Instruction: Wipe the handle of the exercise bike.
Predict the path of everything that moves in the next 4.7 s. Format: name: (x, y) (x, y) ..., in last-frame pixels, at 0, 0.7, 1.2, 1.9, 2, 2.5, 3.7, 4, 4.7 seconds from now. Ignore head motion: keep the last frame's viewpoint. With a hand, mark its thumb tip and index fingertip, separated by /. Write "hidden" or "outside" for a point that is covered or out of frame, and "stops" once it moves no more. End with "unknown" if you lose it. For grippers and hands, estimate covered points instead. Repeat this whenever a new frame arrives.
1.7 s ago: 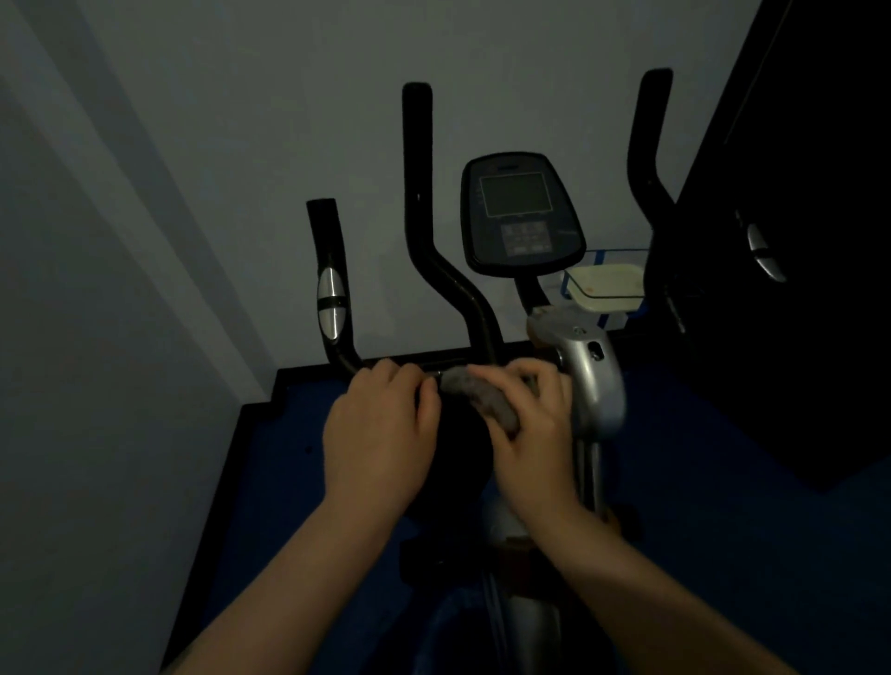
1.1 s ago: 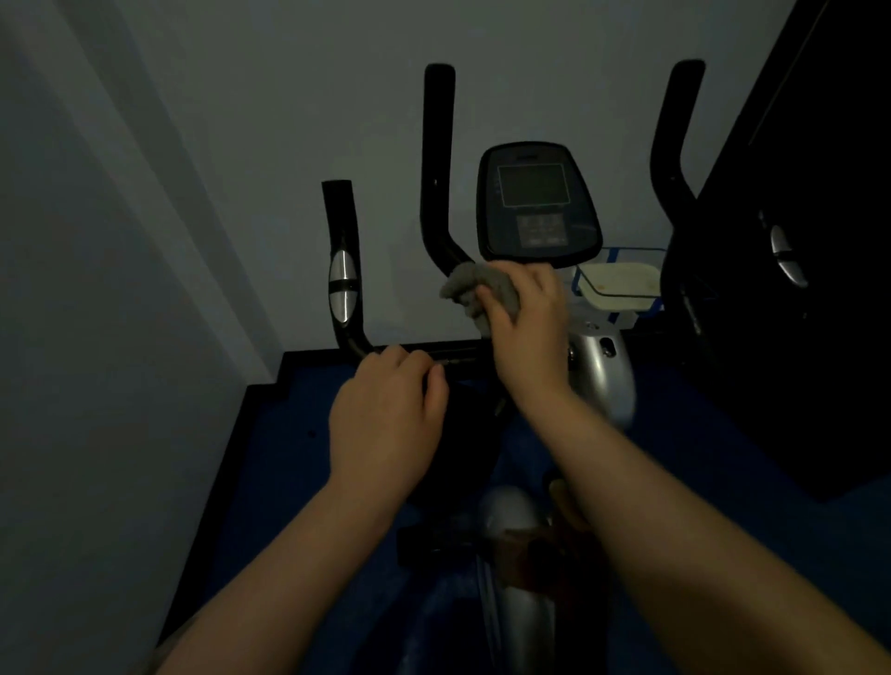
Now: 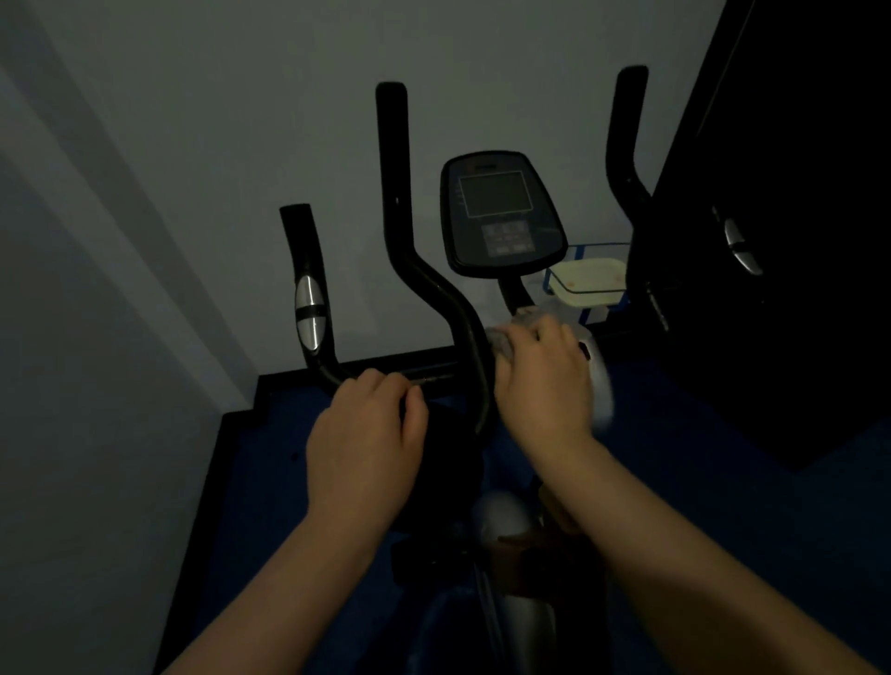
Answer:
small gray cleaning cloth: (512, 335) (515, 335) (431, 313) (366, 367) (382, 357) (336, 360) (303, 321) (301, 257) (301, 211)
left hand: (412, 391)/(409, 422) (409, 393)/(408, 417) (405, 382)/(417, 381) (332, 349)/(356, 346) (316, 338)/(343, 333) (312, 341)/(343, 336) (282, 264)/(297, 208) (274, 256)/(291, 203) (265, 245)/(286, 199)
right hand: (505, 356)/(501, 338) (517, 315)/(513, 311) (445, 325)/(427, 294) (342, 354)/(364, 343) (373, 344)/(396, 336) (320, 349)/(351, 345) (296, 330)/(341, 268) (292, 267)/(332, 224) (291, 213)/(310, 204)

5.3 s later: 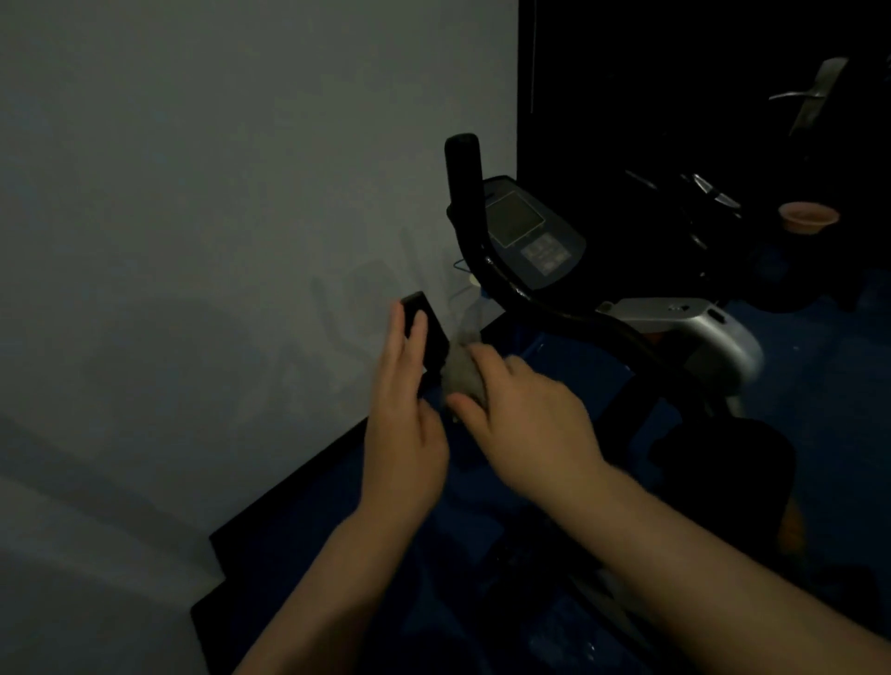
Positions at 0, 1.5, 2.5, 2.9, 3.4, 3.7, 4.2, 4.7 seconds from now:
small gray cleaning cloth: (464, 374) (583, 449) (472, 380) (446, 359) (407, 321) (426, 322) (428, 345) (545, 449)
left hand: (415, 402)/(417, 313) (477, 470)/(498, 376) (414, 310)/(427, 282) (401, 309)/(423, 278) (383, 309)/(416, 279) (386, 310)/(416, 278) (394, 309)/(414, 280) (514, 364)/(504, 327)
right hand: (444, 385)/(464, 331) (608, 487)/(565, 438) (455, 394)/(472, 361) (456, 312)/(442, 367) (423, 279)/(407, 304) (434, 286)/(415, 314) (422, 319)/(419, 327) (532, 461)/(535, 442)

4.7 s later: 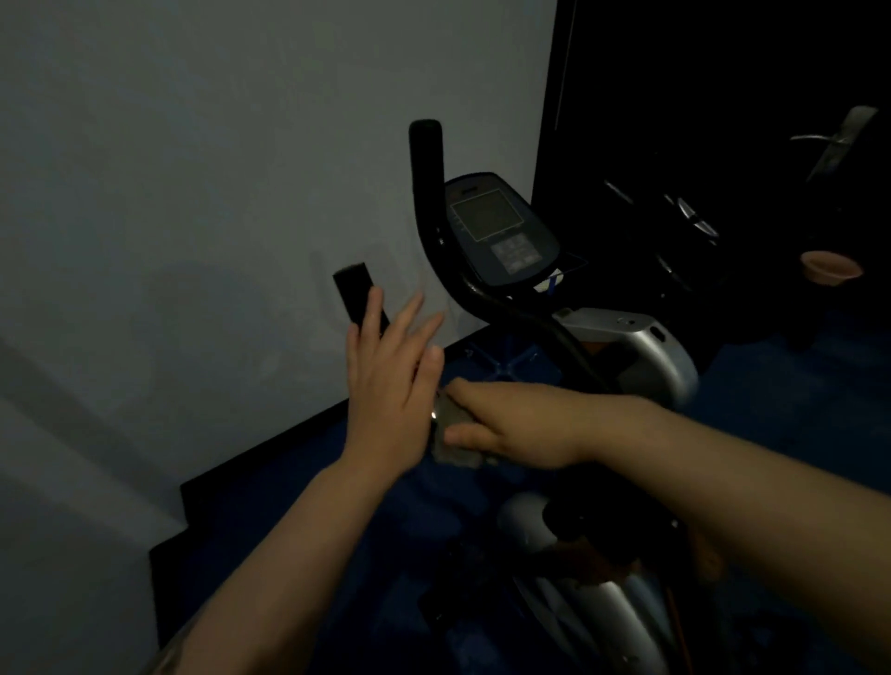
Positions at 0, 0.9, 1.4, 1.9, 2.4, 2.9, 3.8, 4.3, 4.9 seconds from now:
small gray cleaning cloth: (457, 429) (503, 439) (440, 463) (437, 418) (399, 353) (354, 274) (488, 433) (508, 424) (450, 435)
left hand: (434, 341)/(440, 309) (425, 366)/(438, 332) (434, 358)/(439, 319) (348, 290)/(361, 256) (332, 294)/(356, 261) (315, 280)/(356, 262) (454, 372)/(466, 368) (452, 392)/(469, 378) (416, 362)/(417, 323)
right hand: (439, 436)/(452, 421) (489, 457)/(480, 411) (447, 459)/(449, 412) (400, 417)/(444, 377) (353, 352)/(412, 366) (320, 291)/(352, 264) (479, 470)/(469, 430) (501, 458)/(492, 426) (424, 456)/(456, 412)

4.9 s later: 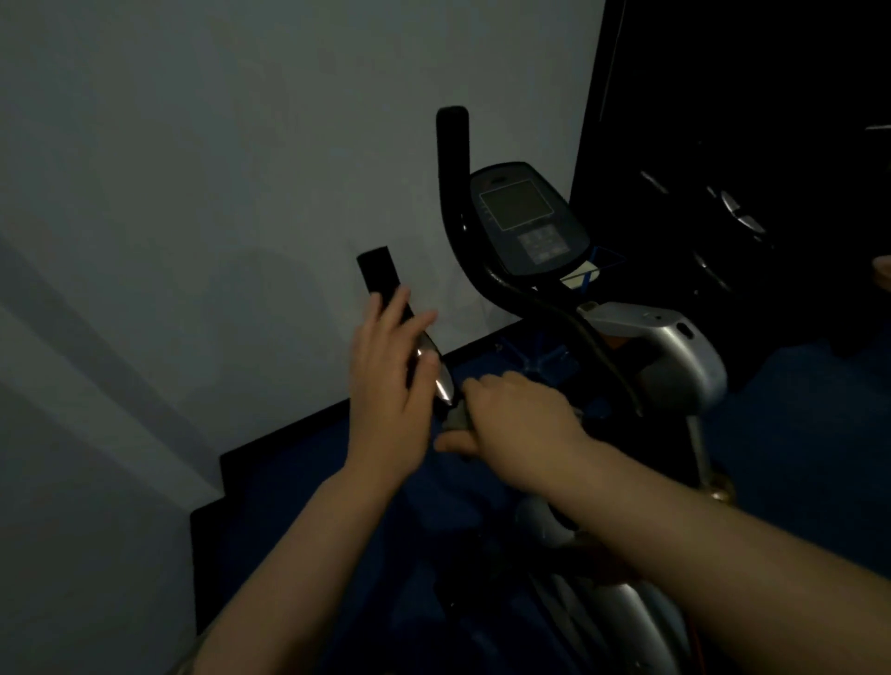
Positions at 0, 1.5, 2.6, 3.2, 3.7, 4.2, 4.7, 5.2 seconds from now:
small gray cleaning cloth: (461, 419) (390, 281) (495, 401) (538, 343) (491, 281) (461, 226) (463, 206) (458, 151)
left hand: (429, 344)/(433, 307) (349, 274)/(370, 238) (469, 356)/(471, 322) (474, 381)/(481, 359) (429, 258)/(447, 227) (402, 273)/(421, 247) (403, 255)/(408, 243) (398, 255)/(405, 249)
right hand: (433, 436)/(469, 398) (360, 292)/(389, 260) (484, 434)/(469, 397) (534, 341)/(525, 343) (489, 255)/(497, 220) (461, 221)/(467, 200) (456, 202)/(477, 190) (434, 158)/(449, 145)

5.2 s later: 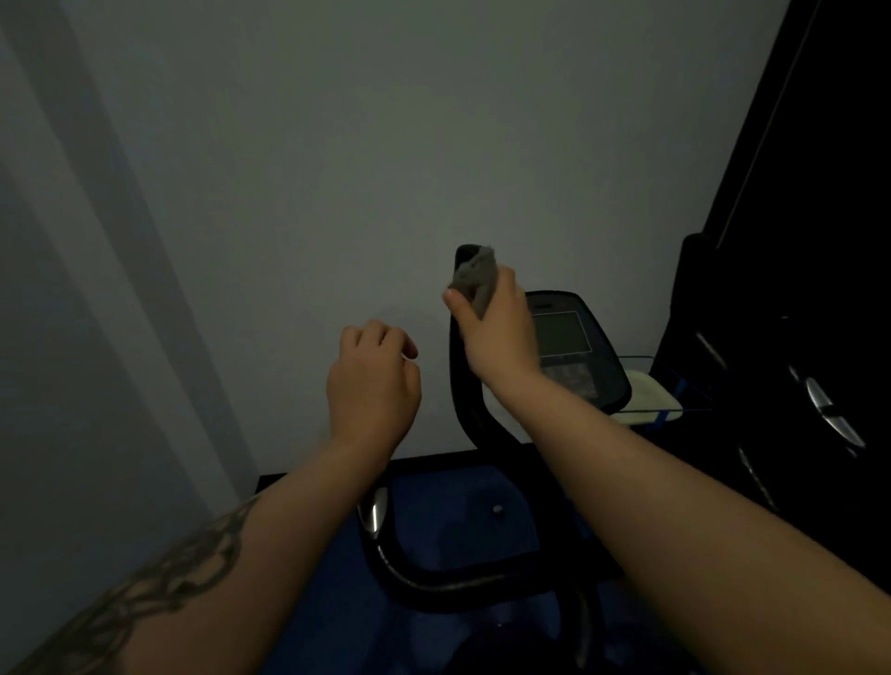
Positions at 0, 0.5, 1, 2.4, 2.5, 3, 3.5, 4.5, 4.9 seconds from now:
small gray cleaning cloth: (476, 283) (485, 318) (485, 261) (463, 252) (465, 253) (482, 322) (499, 306) (460, 406) (492, 426)
left hand: (397, 363)/(404, 359) (398, 363)/(404, 359) (400, 367)/(404, 362) (400, 362)/(405, 359) (399, 364)/(404, 361) (401, 365)/(404, 363) (403, 362)/(406, 360) (403, 406)/(414, 376) (390, 411)/(407, 382)
right hand: (447, 286)/(473, 275) (474, 305)/(479, 298) (463, 242)/(470, 243) (464, 265)/(462, 228) (469, 260)/(474, 210) (470, 313)/(473, 311) (501, 278)/(493, 259) (463, 407)/(446, 388) (506, 418)/(481, 386)

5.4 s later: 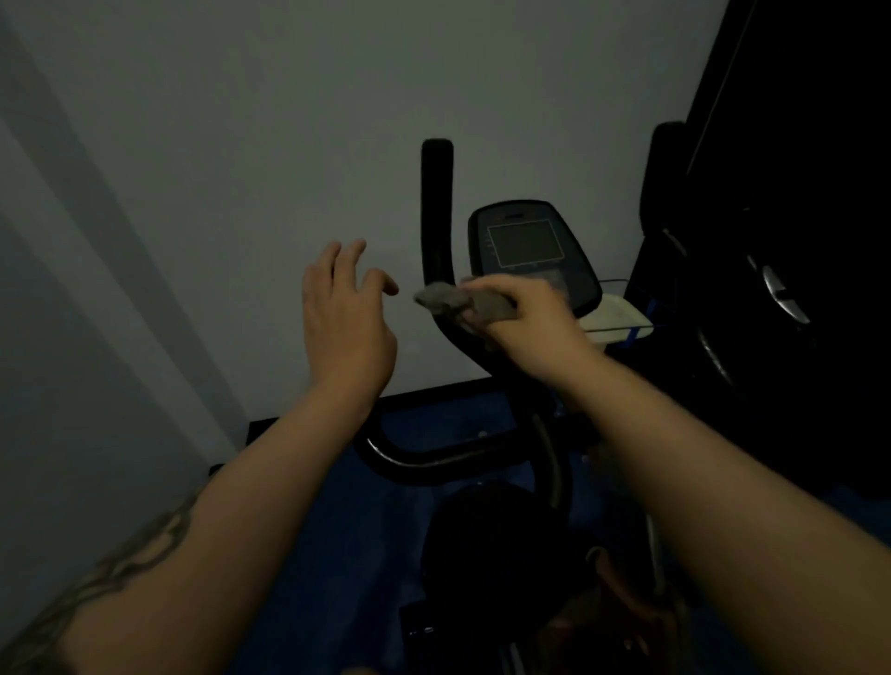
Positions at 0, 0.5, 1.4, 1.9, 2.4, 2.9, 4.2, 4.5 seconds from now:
small gray cleaning cloth: (466, 303) (537, 411) (565, 451) (566, 487) (568, 465) (570, 426) (446, 451) (461, 452)
left hand: (353, 329)/(382, 298) (460, 349)/(495, 332) (508, 452)/(483, 504) (498, 452)/(478, 506) (502, 452)/(475, 506) (504, 451)/(475, 511) (374, 395)/(407, 387) (373, 386)/(409, 387)
right hand: (472, 319)/(454, 297) (537, 429)/(530, 378) (560, 459)/(549, 420) (544, 517)/(529, 471) (573, 467)/(558, 424) (589, 431)/(580, 401) (409, 432)/(408, 422) (434, 427)/(430, 423)

